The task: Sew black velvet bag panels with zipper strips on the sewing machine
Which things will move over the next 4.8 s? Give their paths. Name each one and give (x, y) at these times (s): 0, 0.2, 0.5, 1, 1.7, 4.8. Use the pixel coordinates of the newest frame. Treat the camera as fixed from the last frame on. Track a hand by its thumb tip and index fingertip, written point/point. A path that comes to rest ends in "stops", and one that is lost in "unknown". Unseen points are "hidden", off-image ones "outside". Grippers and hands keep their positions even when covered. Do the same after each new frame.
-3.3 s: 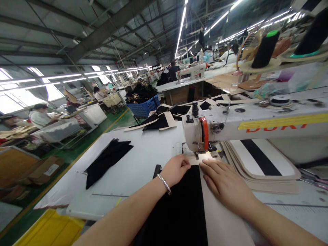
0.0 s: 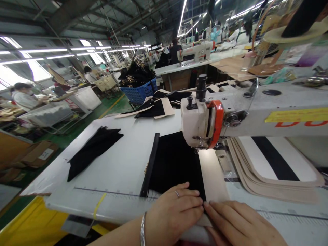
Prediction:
black velvet panel with zipper strip: (173, 164) (173, 157) (171, 149) (170, 135) (169, 130) (150, 100)
beige panel with black stripe: hidden (212, 173) (211, 165) (207, 155) (206, 153) (161, 100)
left hand: (200, 224)/(207, 213) (200, 207)/(205, 203) (198, 190)/(204, 186) (194, 167)/(199, 167) (191, 156)/(195, 157) (147, 109)/(148, 104)

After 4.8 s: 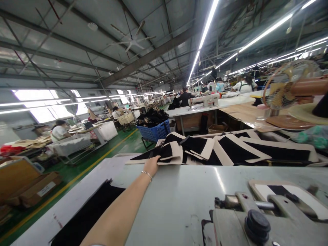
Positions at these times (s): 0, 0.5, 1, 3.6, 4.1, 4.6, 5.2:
black velvet panel with zipper strip: (164, 151) (206, 132) hidden hidden hidden hidden hidden
beige panel with black stripe: (175, 152) (224, 127) hidden hidden hidden hidden hidden
black velvet panel with zipper strip: (87, 217) (87, 217) (87, 217) (87, 217) (103, 203) (131, 245) hidden
left hand: (160, 162)/(161, 156) (203, 152)/(202, 139) outside outside (112, 223)/(111, 215) (148, 203)/(147, 194) unknown

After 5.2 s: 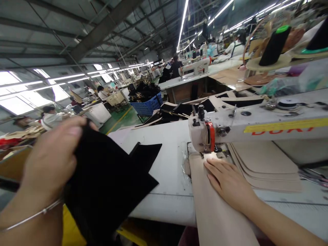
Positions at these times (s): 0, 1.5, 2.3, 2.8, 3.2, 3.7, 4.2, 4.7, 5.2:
black velvet panel with zipper strip: (108, 184) (199, 200) (192, 188) (194, 179) (188, 169) (187, 161) (184, 147) (183, 138) (183, 137)
beige panel with black stripe: (220, 205) (233, 210) (226, 195) (223, 186) (220, 180) (217, 172) (214, 164) (211, 158) (213, 158)
left hand: (106, 134)/(117, 132) (201, 167)/(206, 164) outside/(221, 241) (213, 209)/(217, 189) (211, 202)/(216, 189) (209, 203)/(216, 199) (204, 179)/(208, 177) (201, 163)/(205, 163) (198, 160)/(203, 160)
right hand: (211, 176)/(205, 164) (210, 176)/(205, 163) outside/(227, 228) unknown

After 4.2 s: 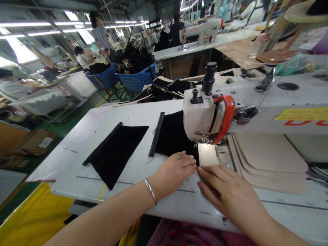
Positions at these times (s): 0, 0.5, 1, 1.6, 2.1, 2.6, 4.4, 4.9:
black velvet panel with zipper strip: (173, 135) (172, 123) (172, 121) (171, 121) (171, 121) (168, 111) (137, 170) (137, 171)
beige panel with black stripe: (208, 155) (205, 147) (207, 148) (208, 148) (209, 147) hidden (129, 119) (132, 118)
left hand: (192, 172)/(198, 169) (191, 152)/(196, 153) (189, 148)/(195, 149) (188, 146)/(193, 148) (188, 147)/(194, 149) (173, 132)/(178, 131) (75, 147)/(87, 135) (71, 146)/(87, 138)
right hand: (203, 184)/(199, 172) (202, 165)/(199, 153) (201, 161)/(199, 149) (203, 159)/(198, 148) (204, 161)/(198, 151) (205, 159)/(200, 150) unknown

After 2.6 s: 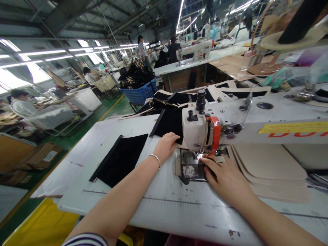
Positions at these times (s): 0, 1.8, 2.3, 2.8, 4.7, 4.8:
black velvet panel with zipper strip: (169, 124) (143, 182) (144, 183) (153, 90) (159, 103) (159, 103)
beige panel with black stripe: hidden (136, 135) (139, 135) (170, 86) (174, 104) (174, 104)
beige panel with black stripe: (268, 161) (268, 161) (268, 161) (268, 161) (211, 210) (209, 208)
left hand: (175, 143)/(180, 142) (91, 162)/(100, 151) (88, 161)/(100, 153) (167, 116)/(167, 109) (201, 189)/(206, 175) (201, 186)/(204, 170)

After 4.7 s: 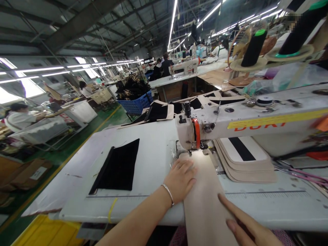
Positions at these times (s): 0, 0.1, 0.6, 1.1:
left hand: (197, 183)/(200, 171) (196, 180)/(198, 166) (197, 181)/(198, 167) (152, 144)/(155, 141)
right hand: (230, 221)/(219, 193) (225, 210)/(216, 189) (224, 212)/(217, 192) (202, 178)/(197, 167)

